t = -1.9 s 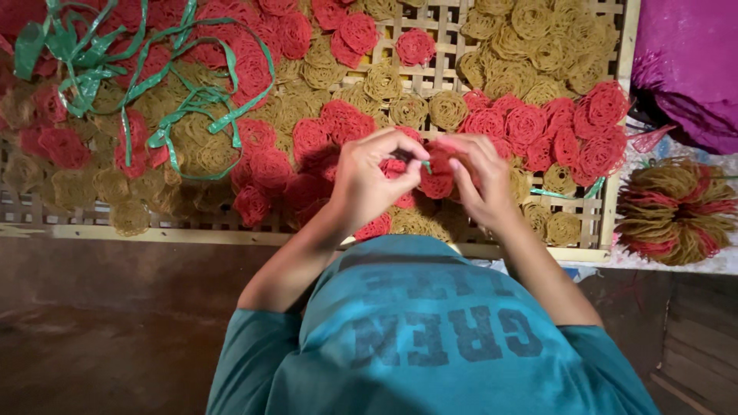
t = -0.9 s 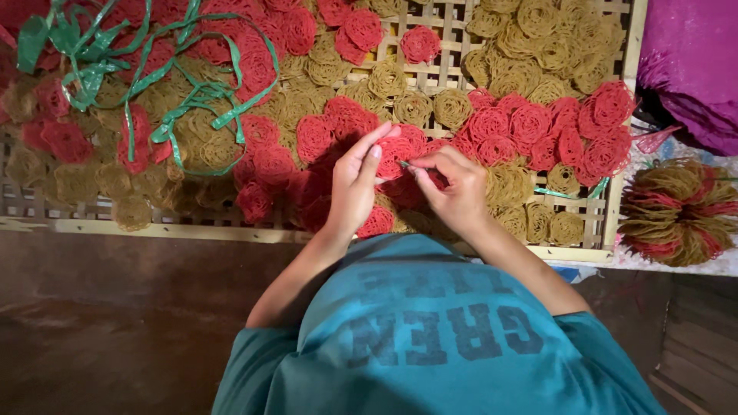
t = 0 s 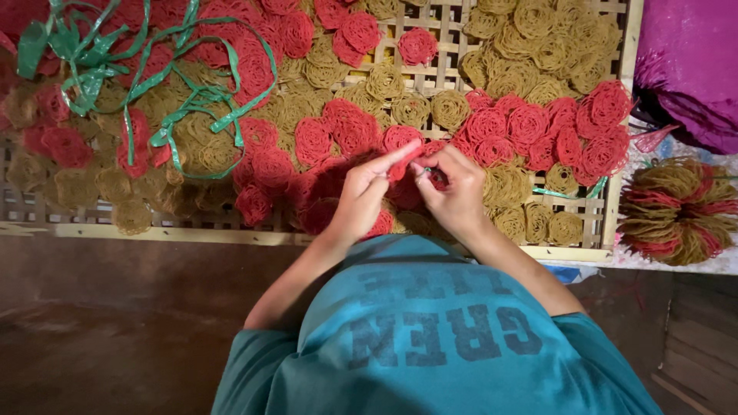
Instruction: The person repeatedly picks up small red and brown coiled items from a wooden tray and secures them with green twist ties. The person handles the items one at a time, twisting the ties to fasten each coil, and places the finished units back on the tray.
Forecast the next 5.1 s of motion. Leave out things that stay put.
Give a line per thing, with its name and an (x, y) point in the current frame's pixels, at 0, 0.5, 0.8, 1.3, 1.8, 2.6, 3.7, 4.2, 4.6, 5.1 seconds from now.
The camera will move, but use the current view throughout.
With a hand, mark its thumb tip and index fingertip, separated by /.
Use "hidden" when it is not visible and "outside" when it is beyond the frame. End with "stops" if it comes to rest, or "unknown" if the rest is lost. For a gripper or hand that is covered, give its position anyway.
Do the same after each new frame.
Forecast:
red coil: (402, 160) (404, 170) (409, 174) (418, 182) hidden hidden hidden hidden hidden hidden
red coil: hidden hidden hidden hidden (395, 161) (402, 162) (407, 184) (427, 166) (439, 179) hidden
red coil: hidden hidden hidden hidden hidden hidden hidden hidden (391, 179) (387, 156)
left hand: (385, 178)/(413, 143) (404, 172)/(407, 158) (400, 179)/(406, 164) (401, 172)/(404, 162) (391, 166)/(400, 161) (400, 173)/(387, 179) (400, 175)/(403, 163) (413, 156)/(421, 145) (394, 185)/(388, 146) (374, 148)/(389, 129)
right hand: (415, 167)/(421, 164) (415, 168)/(423, 165) (421, 169)/(418, 146) (439, 177)/(441, 176) (425, 169)/(428, 161) (419, 178)/(422, 168) (426, 187)/(415, 167) (440, 178)/(434, 157) (454, 162)/(448, 150) (416, 170)/(420, 165)

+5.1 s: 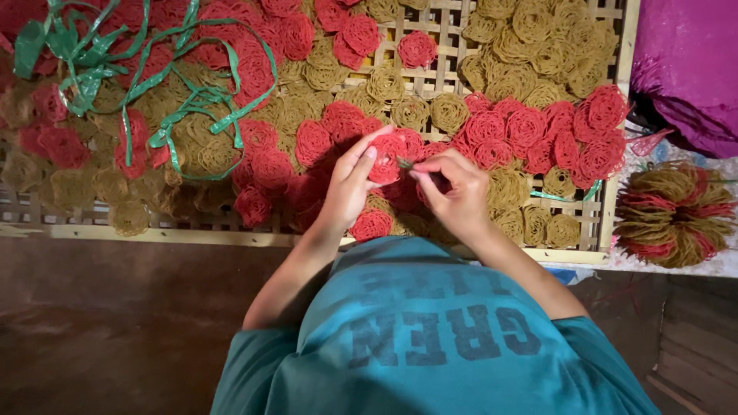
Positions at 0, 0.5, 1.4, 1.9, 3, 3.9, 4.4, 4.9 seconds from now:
green plastic tie strung with coils: (466, 190) (465, 190) (468, 189) (495, 189) (496, 200) (508, 189) (517, 189) (516, 196)
red coil: (386, 158) (404, 160) (417, 182) (454, 179) (462, 187) hidden hidden hidden
brown coil: (385, 84) (385, 84) (385, 84) (385, 84) (385, 84) (385, 84) (381, 76) (405, 133)
left hand: (374, 150)/(389, 131) (394, 168)/(409, 140) (396, 167)/(407, 166) (465, 155)/(475, 152) (381, 168)/(387, 161) (388, 183)/(383, 182) (374, 85)/(363, 78) (395, 143)/(398, 121)
right hand: (415, 172)/(420, 168) (412, 168)/(418, 164) (533, 186)/(530, 170) (541, 197)/(545, 196) (488, 180)/(490, 158) (403, 188)/(401, 179) (424, 157)/(424, 153) (424, 151)/(428, 148)

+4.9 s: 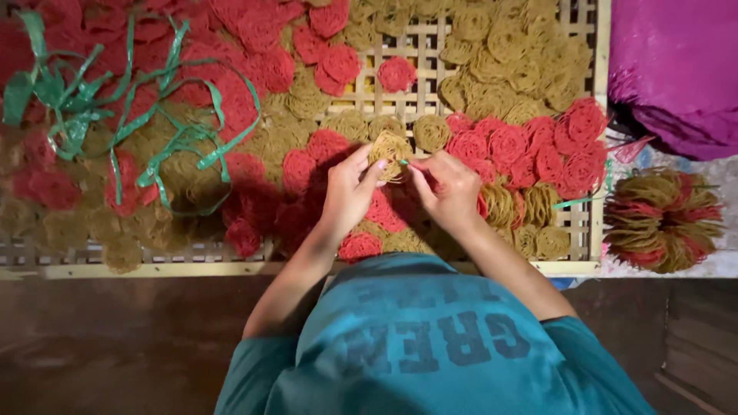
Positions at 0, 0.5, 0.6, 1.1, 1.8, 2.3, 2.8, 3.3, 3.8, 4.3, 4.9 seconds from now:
brown coil: (390, 154) (403, 167) (403, 170) (423, 190) (445, 211) hidden hidden hidden hidden hidden hidden
brown coil: (386, 128) (386, 128) (386, 128) (386, 128) (393, 136) (407, 158) (417, 163) (419, 181) (461, 206) (459, 199) hidden
brown coil: (430, 133) (430, 133) (430, 133) (430, 133) (430, 133) (430, 133) (430, 133) (430, 133) (430, 133) (432, 130) (418, 152)
left hand: (385, 161)/(387, 139) (392, 184)/(393, 155) (382, 181)/(396, 156) (407, 193)/(409, 189) (410, 134)/(410, 120) (388, 151)/(399, 133) (407, 170)/(414, 139) (412, 181)/(417, 170) (423, 177)/(416, 171) (433, 136)/(432, 106) (408, 153)/(416, 134)
right hand: (413, 167)/(417, 164) (413, 172)/(417, 170) (413, 173)/(416, 170) (428, 183)/(428, 186) (444, 171)/(447, 173) (435, 173)/(438, 171) (423, 179)/(429, 176) (423, 186)/(430, 173) (474, 205)/(461, 189) (464, 165)/(469, 167) (434, 169)/(439, 167)

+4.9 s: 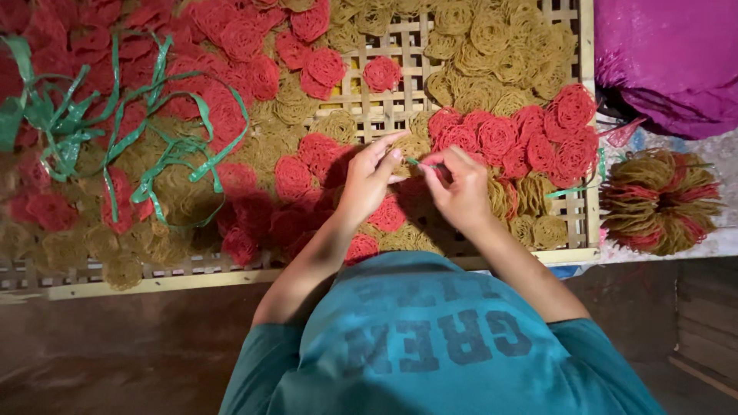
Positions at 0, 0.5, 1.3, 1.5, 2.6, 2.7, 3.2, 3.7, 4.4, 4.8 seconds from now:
brown coil: (408, 151) (416, 166) (452, 198) (454, 195) hidden hidden hidden hidden hidden hidden
brown coil: (424, 126) (424, 126) (422, 124) (422, 124) (411, 147) (412, 147) (413, 148) (420, 150) (435, 177) (430, 195)
left hand: (397, 152)/(405, 133) (402, 177)/(413, 162) (444, 132)/(449, 128) (427, 128)/(421, 93) (397, 153)/(406, 129) (401, 155)/(410, 131) (402, 156)/(410, 133) (406, 164)/(417, 140) (418, 165)/(425, 157) (423, 176)/(428, 172)
right hand: (424, 167)/(428, 165) (420, 173)/(429, 163) (470, 163)/(462, 162) (489, 160)/(476, 159) (425, 170)/(426, 160) (424, 170)/(424, 159) (426, 167)/(429, 156) (424, 169)/(426, 158) (453, 179)/(450, 171) (448, 190)/(445, 183)

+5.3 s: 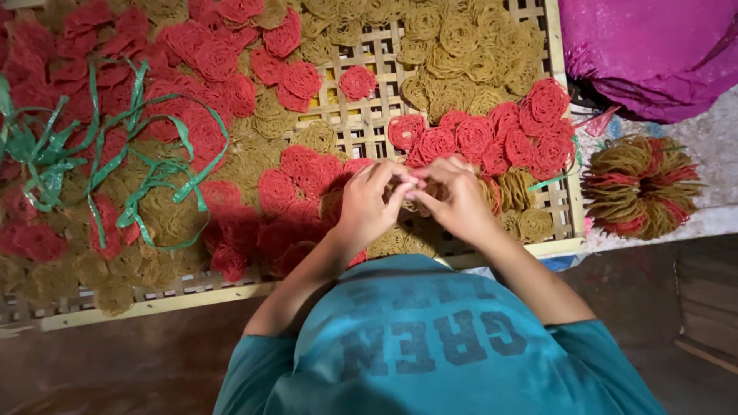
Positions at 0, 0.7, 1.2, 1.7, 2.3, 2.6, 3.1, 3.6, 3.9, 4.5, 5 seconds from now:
green plastic tie strung with coils: (487, 194) (469, 204) (480, 196) (485, 193) (473, 196) stops
brown coil: (417, 90) (417, 90) (417, 90) (424, 82) (390, 145) (391, 156) (396, 159) (399, 168) (389, 155) (390, 159) (395, 162)
left hand: (409, 184)/(404, 179) (418, 187)/(420, 169) (434, 209)/(434, 169) (413, 92)/(430, 79) (373, 147)/(379, 133) (377, 157)/(386, 142) (390, 168)/(394, 148) (397, 169)/(400, 157) (387, 168)/(385, 145) (389, 172)/(388, 149) (395, 176)/(396, 152)
right hand: (416, 197)/(418, 181) (468, 135)/(465, 134) (424, 183)/(423, 182) (465, 169)/(458, 153) (416, 155)/(417, 148) (410, 159)/(410, 152) (412, 164)/(410, 158) (412, 170)/(412, 165) (415, 167)/(414, 154) (411, 165)/(414, 157) (411, 167)/(414, 161)

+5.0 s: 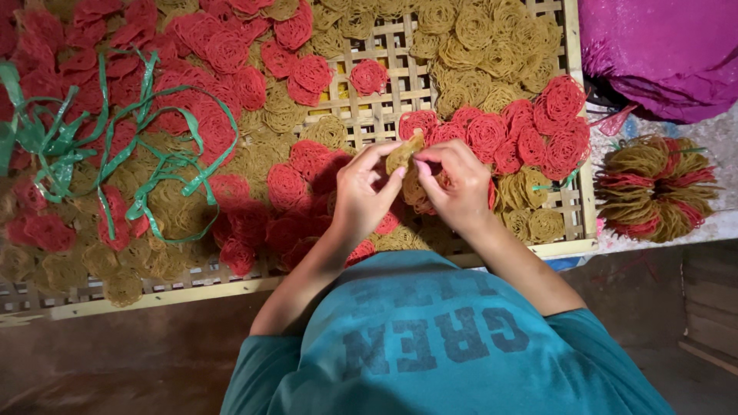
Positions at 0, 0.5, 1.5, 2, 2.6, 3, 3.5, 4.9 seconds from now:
brown coil: (404, 156) (406, 164) (413, 178) (406, 181) (414, 192) (410, 199) hidden hidden
brown coil: (326, 133) (326, 133) (326, 133) (326, 133) (323, 128) (369, 144) (382, 154) (416, 187)
left hand: (403, 170)/(404, 146) (397, 160)/(402, 153) (410, 168)/(392, 173) (426, 190)/(418, 160) (346, 137)/(322, 109) (352, 145)/(360, 128) (376, 159)/(382, 141) (385, 160)/(385, 159)
right hand: (419, 162)/(423, 155) (420, 166)/(420, 158) (416, 174)/(419, 164) (430, 169)/(431, 166) (434, 147)/(431, 138) (409, 163)/(408, 158) (407, 165)/(405, 157) (441, 178)/(428, 169)

